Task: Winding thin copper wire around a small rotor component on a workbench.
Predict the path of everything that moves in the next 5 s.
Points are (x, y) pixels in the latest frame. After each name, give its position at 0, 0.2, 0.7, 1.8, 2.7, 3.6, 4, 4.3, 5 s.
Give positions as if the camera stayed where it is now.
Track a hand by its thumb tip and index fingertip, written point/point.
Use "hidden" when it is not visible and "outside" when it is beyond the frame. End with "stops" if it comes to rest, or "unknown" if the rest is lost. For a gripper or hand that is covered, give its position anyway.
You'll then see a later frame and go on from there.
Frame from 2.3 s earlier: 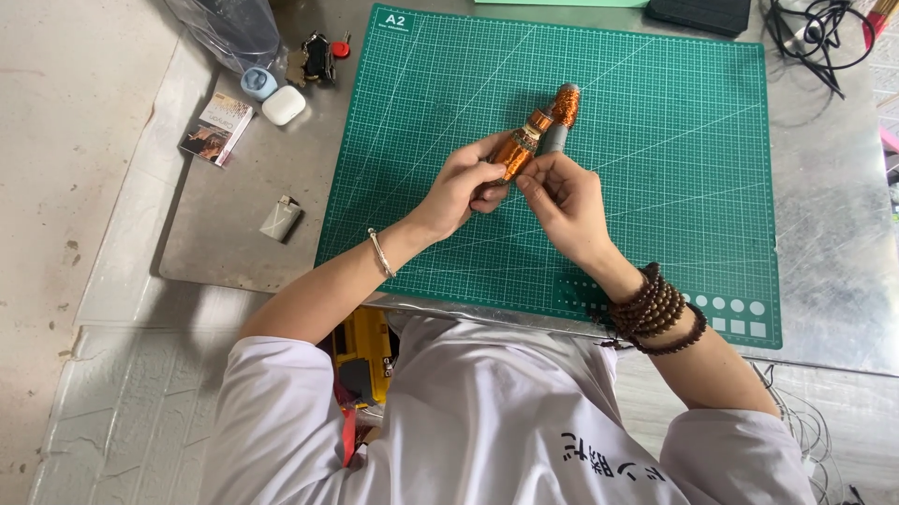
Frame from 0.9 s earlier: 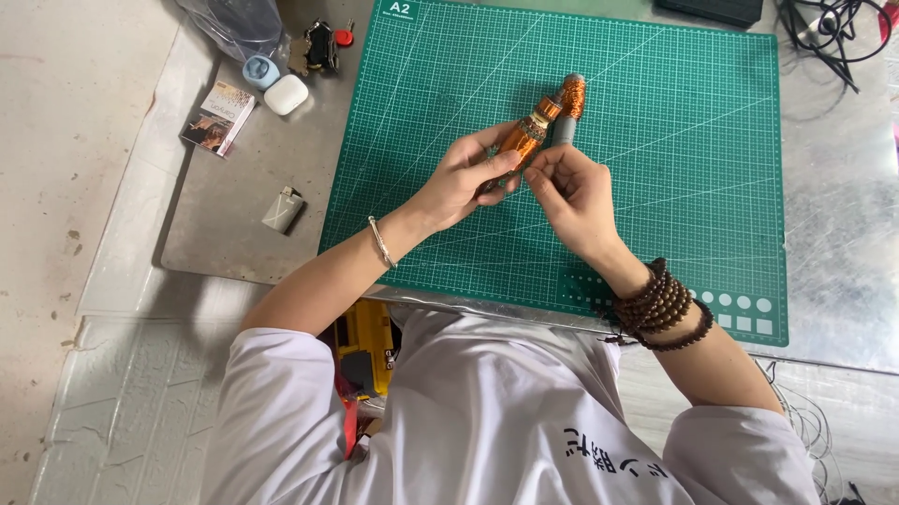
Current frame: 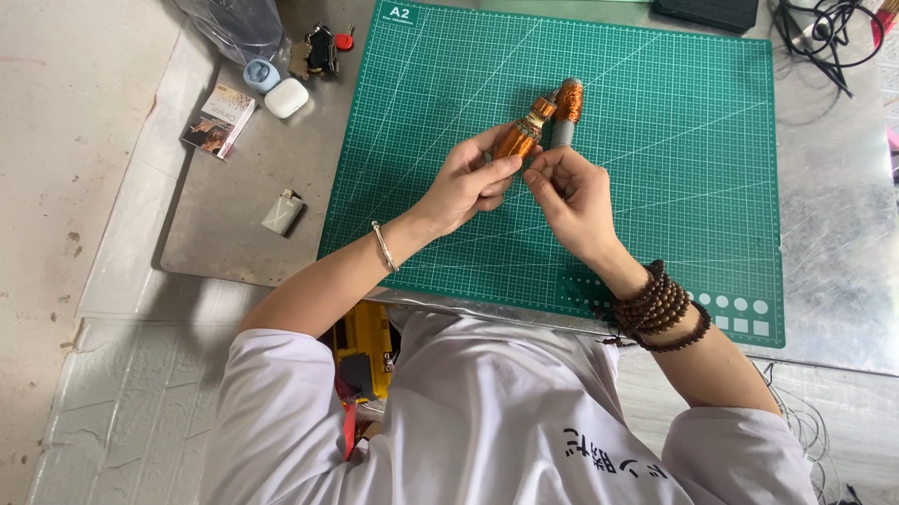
copper-wound motor rotor: (518, 142) (518, 140) (517, 139) (520, 145) (520, 142) (502, 126) (514, 137) stops
thin copper wire strand: (523, 173) (524, 172) (522, 168) (541, 156) (544, 167) (543, 157) (539, 161) (536, 164) (529, 171)
left hand: (521, 160)/(532, 125) (519, 154)/(534, 121) (508, 141)/(529, 121) (515, 147)/(535, 127) (512, 144)/(531, 120) (493, 129)/(518, 104) (508, 146)/(528, 116) (513, 142)/(534, 109) (508, 140)/(527, 108)
right hand: (529, 173)/(526, 175) (529, 173)/(525, 175) (531, 175)/(528, 179) (541, 181)/(540, 181) (556, 175)/(552, 176) (567, 163)/(566, 163) (532, 166)/(540, 132) (521, 177)/(525, 141) (536, 174)/(537, 177)

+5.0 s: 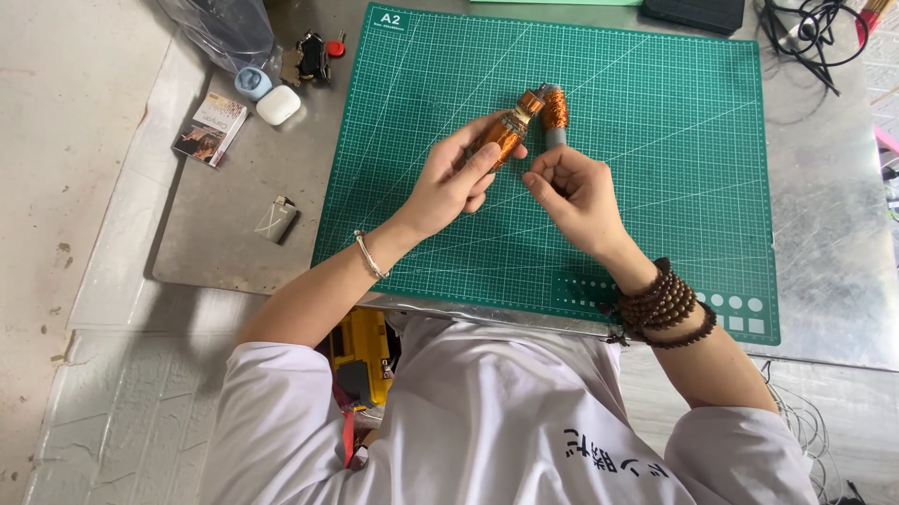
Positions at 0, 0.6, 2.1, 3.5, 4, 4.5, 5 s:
copper-wound motor rotor: (503, 137) (500, 135) (496, 132) (469, 110) (493, 128) (503, 135) (511, 144)
thin copper wire strand: (521, 174) (530, 165) (542, 151) (531, 148) (527, 162) (523, 176) (534, 173)
left hand: (499, 143)/(517, 111) (494, 144)/(510, 112) (489, 136)/(509, 109) (459, 107)/(481, 90) (490, 138)/(502, 106) (500, 150)/(513, 113) (506, 158)/(521, 123)
right hand: (528, 177)/(529, 180) (539, 169)/(540, 173) (566, 158)/(563, 161) (572, 168)/(568, 167) (521, 180)/(515, 149) (526, 182)/(528, 178) (543, 176)/(541, 177)

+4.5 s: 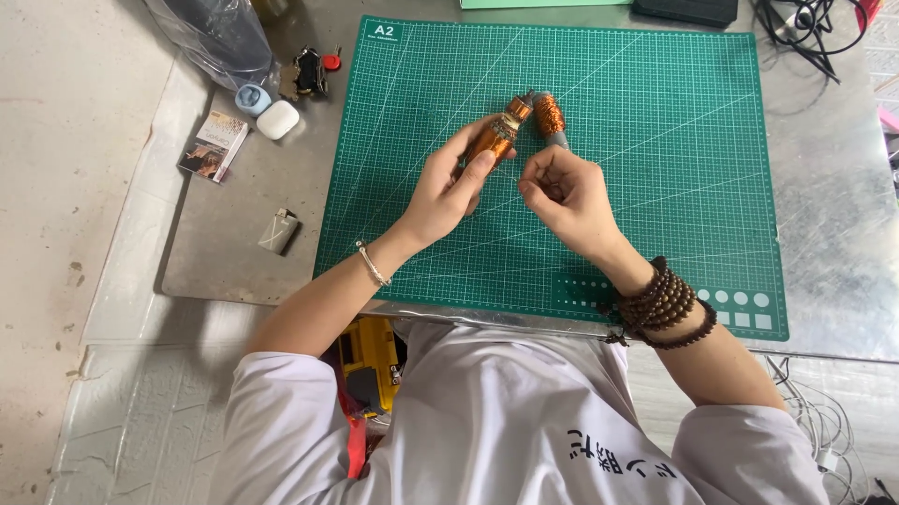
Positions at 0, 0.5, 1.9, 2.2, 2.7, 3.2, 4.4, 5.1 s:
copper-wound motor rotor: (494, 140) (502, 149) (474, 135) (468, 130) (466, 131) (474, 134) stops
gray tube spool of copper wire: (555, 135) (555, 135) (560, 136) (558, 138) (564, 141) (558, 162) (580, 158) (624, 130)
left hand: (492, 155)/(503, 118) (498, 163)/(512, 127) (465, 142)/(484, 105) (459, 138)/(477, 101) (457, 136)/(475, 99) (469, 139)/(484, 102) (483, 145)/(493, 111) (481, 143)/(493, 107)
right hand: (521, 185)/(522, 181) (539, 178)/(536, 179) (592, 142)/(592, 148) (593, 143)/(593, 149) (602, 138)/(601, 144) (589, 146)/(584, 120) (557, 160)/(567, 136) (633, 92)/(663, 72)

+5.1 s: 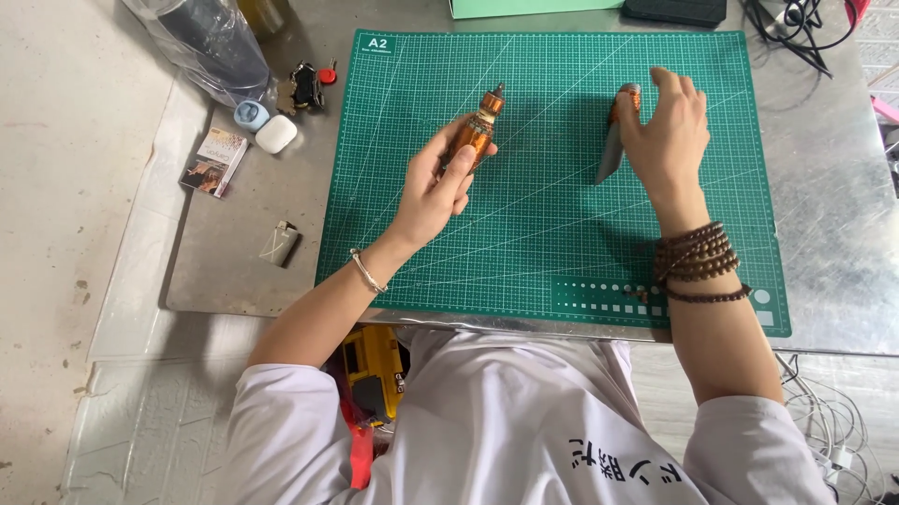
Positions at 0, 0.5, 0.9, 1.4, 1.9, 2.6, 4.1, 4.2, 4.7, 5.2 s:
copper-wound motor rotor: (473, 140) (481, 148) (486, 150) (494, 159) (492, 162) (494, 162) (485, 153) (483, 154) (491, 164) (494, 166)
thin copper wire strand: hidden (507, 176) (490, 187) (500, 179) (497, 181) stops
left hand: (474, 152)/(485, 115) (482, 162)/(485, 125) (485, 161)/(491, 125) (480, 161)/(501, 128) (479, 165)/(502, 130) (477, 171)/(501, 133) (466, 154)/(494, 120) (465, 153)/(493, 119) (479, 166)/(507, 135) (489, 182)/(511, 145)
right hand: (623, 95)/(653, 75) (501, 177)/(495, 160) (497, 186)/(487, 201) (505, 175)/(495, 198) (502, 178)/(496, 204) (503, 179)/(497, 188) stops

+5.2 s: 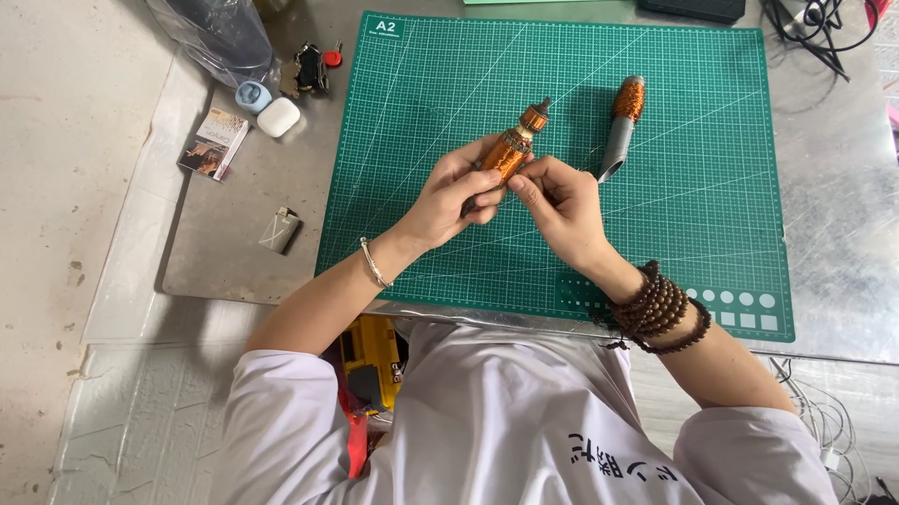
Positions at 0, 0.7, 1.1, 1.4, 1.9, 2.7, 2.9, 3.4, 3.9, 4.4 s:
left hand: (500, 175)/(524, 137) (497, 162)/(520, 125) (499, 161)/(517, 128) (494, 156)/(517, 124) (491, 156)/(513, 120) (491, 159)/(518, 126) (491, 157)/(519, 125) (502, 170)/(520, 126) (498, 172)/(519, 133) (500, 163)/(522, 135)

